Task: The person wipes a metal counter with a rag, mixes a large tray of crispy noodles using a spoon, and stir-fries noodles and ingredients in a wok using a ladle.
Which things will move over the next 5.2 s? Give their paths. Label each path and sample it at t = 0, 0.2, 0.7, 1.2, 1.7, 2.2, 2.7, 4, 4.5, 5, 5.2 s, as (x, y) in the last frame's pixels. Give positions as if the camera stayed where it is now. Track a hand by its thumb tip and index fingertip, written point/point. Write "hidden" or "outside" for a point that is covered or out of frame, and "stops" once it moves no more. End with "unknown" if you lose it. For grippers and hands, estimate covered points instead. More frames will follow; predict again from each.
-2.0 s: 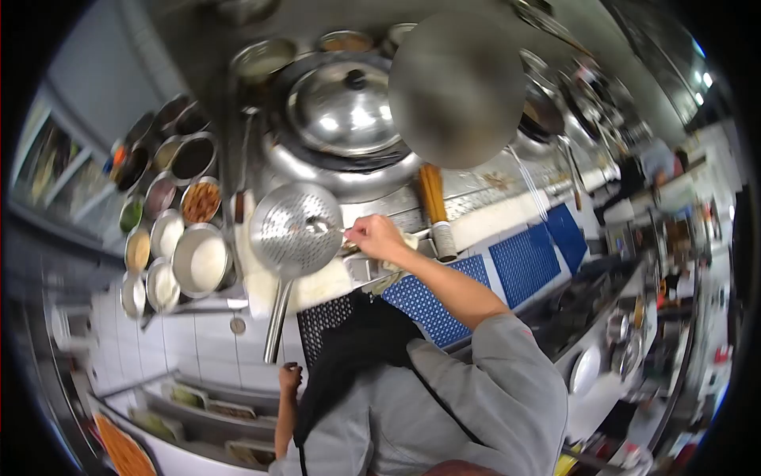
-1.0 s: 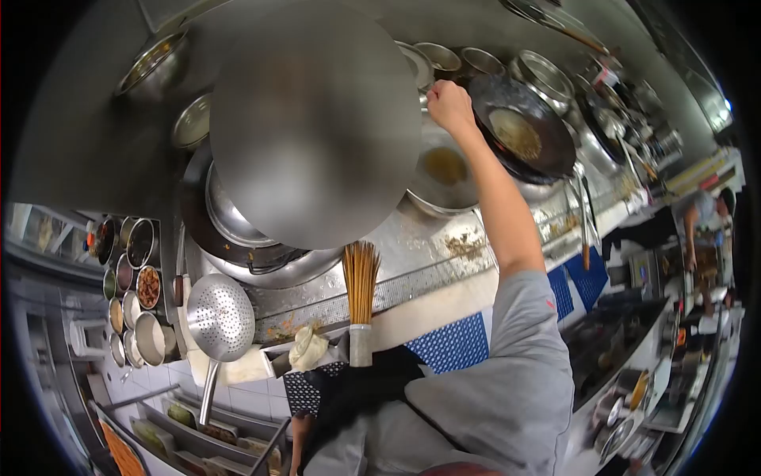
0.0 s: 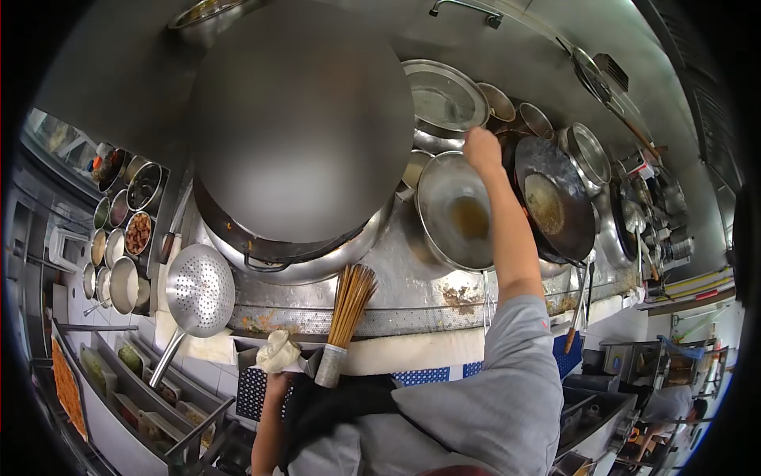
small metal spoon: hidden hidden (214, 211) (119, 240) hidden hidden hidden hidden hidden hidden hidden
beige rag: hidden hidden (246, 377) (261, 373) (254, 380) (261, 375) (269, 370) (296, 368) (288, 360) stops
left hand: (292, 371)/(288, 358) (292, 377)/(286, 364) (242, 383)/(245, 375) (249, 376)/(256, 370) (243, 381)/(249, 376) (252, 413)/(260, 413) (272, 381)/(279, 381) (282, 365)/(293, 367) (238, 398)/(238, 392) (265, 385)/(264, 379) (297, 388)/(301, 379)
right hand: (470, 136)/(474, 135) (471, 148)/(475, 148) (223, 225)/(239, 223) (123, 238)/(125, 231) (110, 306)/(109, 290) (279, 398)/(279, 395) (256, 400)/(254, 385) (272, 396)/(275, 384) (341, 403)/(346, 403) (360, 415)/(361, 416) (355, 399)/(356, 396)

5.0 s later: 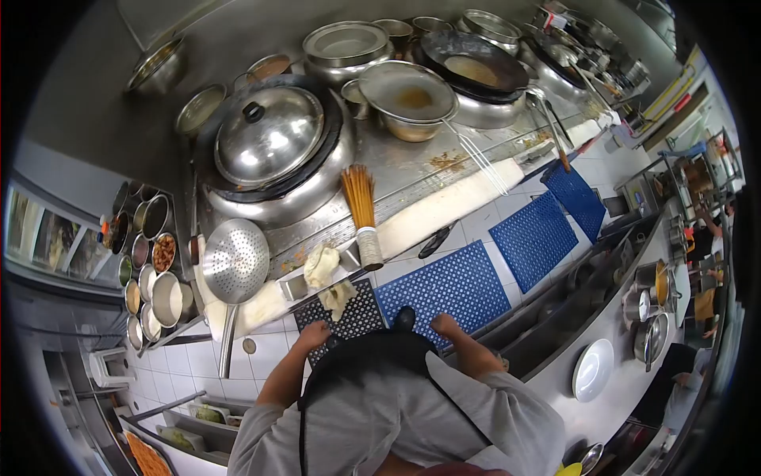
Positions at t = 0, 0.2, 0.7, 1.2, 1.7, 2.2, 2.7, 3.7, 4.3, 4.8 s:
white plate: (592, 369) (592, 369) (592, 369) (592, 369) (591, 367) (570, 387) stops
left hand: (330, 332)/(327, 329) (358, 314)/(358, 306) (332, 339)/(334, 335) (331, 332)/(332, 328) (343, 329)/(343, 325) (346, 334)/(345, 331) (339, 351)/(327, 347) (362, 363)/(362, 359) (338, 364)/(339, 361) (347, 364)/(351, 360)
right hand: (431, 326)/(433, 327) (415, 301)/(415, 300) (417, 377)/(418, 378) (489, 375)/(486, 377) (577, 374)/(574, 377) (543, 401)/(553, 402) (504, 392)/(520, 390) (473, 388)/(480, 389) (472, 387)/(477, 385) (470, 388)/(476, 385)

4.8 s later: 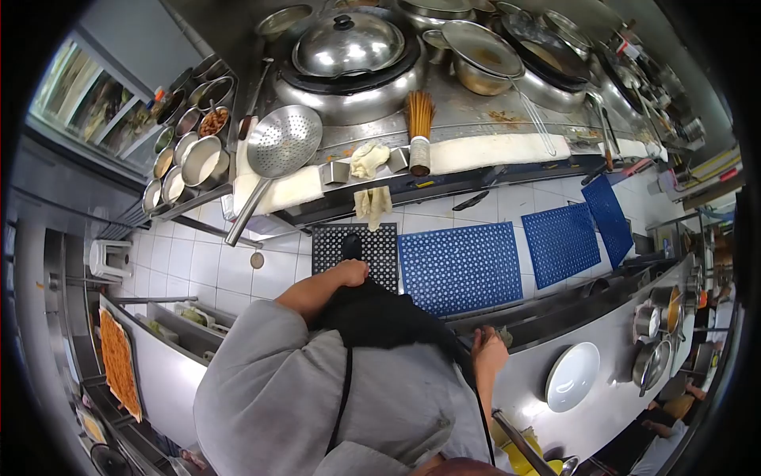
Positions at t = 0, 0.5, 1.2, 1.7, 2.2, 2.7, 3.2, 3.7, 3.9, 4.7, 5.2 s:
steel wok lid with black knob: (348, 45) (348, 45) (348, 45) (348, 45) (348, 45) (355, 45) (337, 59) outside outside (638, 204) (611, 245)
left hand: (358, 278)/(363, 277) (353, 282)/(355, 278) (368, 270)/(372, 266) (415, 266)/(423, 270) (487, 196)/(498, 202) (353, 14)/(353, 8) (336, 29)/(339, 15) outside outside (657, 200)/(661, 193) (626, 243)/(628, 241)
right hand: (480, 332)/(486, 331) (480, 333)/(485, 333) (483, 331)/(487, 337) (484, 329)/(488, 335) (528, 215)/(527, 217) (527, 217)/(529, 215) (534, 221)/(537, 222) (543, 218)/(544, 218) (567, 213)/(568, 214) (636, 279)/(638, 279) (630, 278)/(635, 275)

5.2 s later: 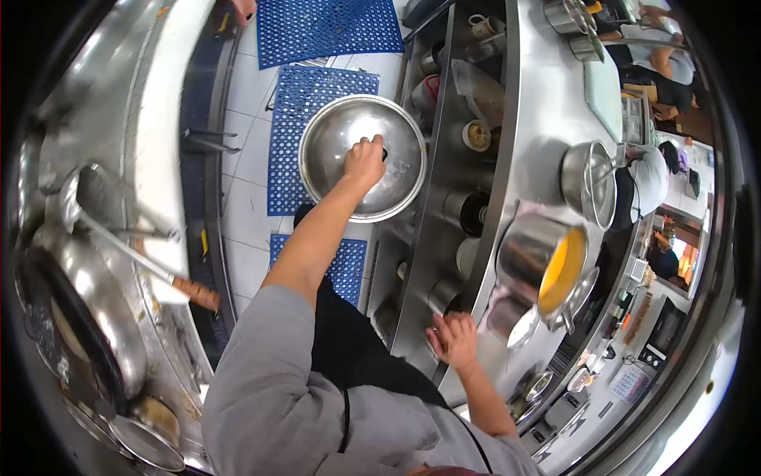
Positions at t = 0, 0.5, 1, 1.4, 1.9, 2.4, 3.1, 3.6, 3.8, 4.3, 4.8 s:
steel wok lid with black knob: (361, 158) (391, 140) (411, 146) stops
long steel ladle with wooden handle: (125, 248) (125, 248) (125, 248) (125, 248) (125, 248) (125, 248) (125, 248) (125, 248) (125, 248) (112, 247) (142, 453)
left hand: (375, 161)/(374, 145) (409, 144)/(412, 137) (429, 158)/(432, 153) (409, 166)/(414, 155) (339, 268)/(333, 268) (290, 441)/(283, 436) outside outside outside outside outside
right hand: (431, 332)/(436, 316) (429, 329)/(435, 316) (431, 327)/(435, 313) (436, 324)/(437, 314) (440, 324)/(441, 321) (437, 319)/(442, 311) (305, 424)/(306, 419) (254, 419)/(254, 408) (216, 375)/(218, 358) (182, 291)/(183, 274) (225, 462)/(214, 454)

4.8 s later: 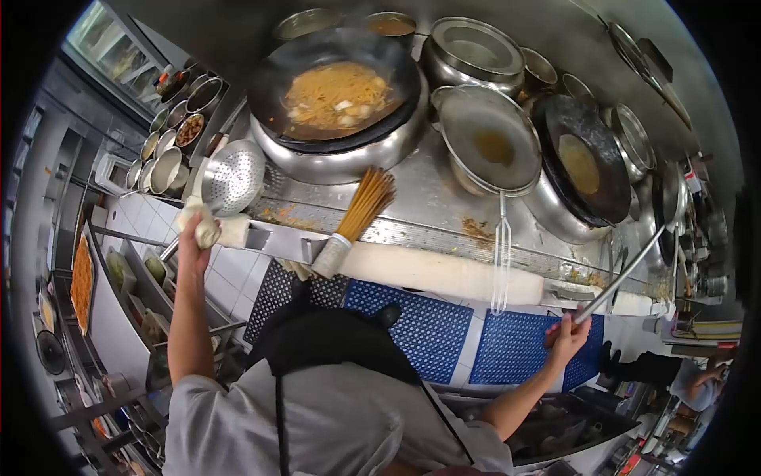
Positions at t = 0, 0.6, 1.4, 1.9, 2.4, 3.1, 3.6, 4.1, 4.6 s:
folded white cloth: (199, 223) (185, 206) (204, 212) (186, 220) (173, 216) (189, 218) (209, 218) (200, 201) (187, 190)
long steel ladle with wooden handle: (628, 269) (374, 108) (365, 91) (312, 106) (362, 99) (322, 135) (333, 134) (312, 161) (355, 147)
stir-fried noodles: (338, 96) (338, 96) (338, 96) (327, 103) (339, 105) (336, 105) (342, 102) (322, 94) (321, 83)
left hand: (197, 213)/(202, 208) (192, 206)/(208, 199) (205, 207)/(224, 201) (194, 225)/(209, 215) (183, 215)/(198, 205) (202, 220)/(216, 208) (218, 219)/(232, 208) (213, 204)/(229, 193) (207, 192)/(220, 183)
right hand: (569, 313)/(576, 307) (342, 152)/(354, 140) (344, 135)/(351, 132) (315, 142)/(319, 117) (345, 136)/(360, 117) (352, 200)/(340, 158) (383, 199)/(363, 157) (304, 232)/(322, 198) (339, 210)/(351, 168)

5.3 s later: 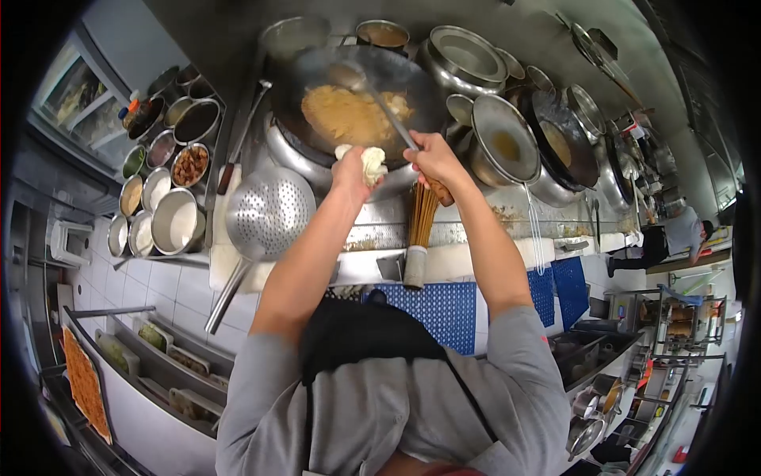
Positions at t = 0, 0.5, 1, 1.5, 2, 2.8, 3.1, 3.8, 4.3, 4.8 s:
folded white cloth: (363, 162) (362, 162) (334, 218) (312, 261) (314, 264) (305, 262) (315, 263) (311, 271) (307, 275) (301, 275)
long steel ladle with wooden handle: (389, 115) (408, 130) (394, 147) (389, 149) (386, 128) (417, 137) (420, 143) (411, 143) (387, 145) (398, 155)
stir-fried noodles: (353, 114) (352, 112) (362, 99) (361, 110) stops
left hand: (361, 147)/(369, 148) (361, 147)/(365, 150) (332, 201)/(342, 201) (308, 249)/(322, 242) (313, 257)/(324, 246) (309, 258)/(317, 243) (317, 263)/(327, 248) (314, 271)/(321, 253) (309, 276)/(317, 258) (304, 274)/(311, 254)
right hand: (407, 153)/(408, 149) (433, 185)/(439, 156) (418, 197)/(420, 174) (421, 197)/(418, 174) (403, 172)/(402, 154) (449, 201)/(450, 174) (441, 198)/(444, 173) (441, 194)/(440, 172) (419, 202)/(416, 178) (432, 202)/(428, 177)

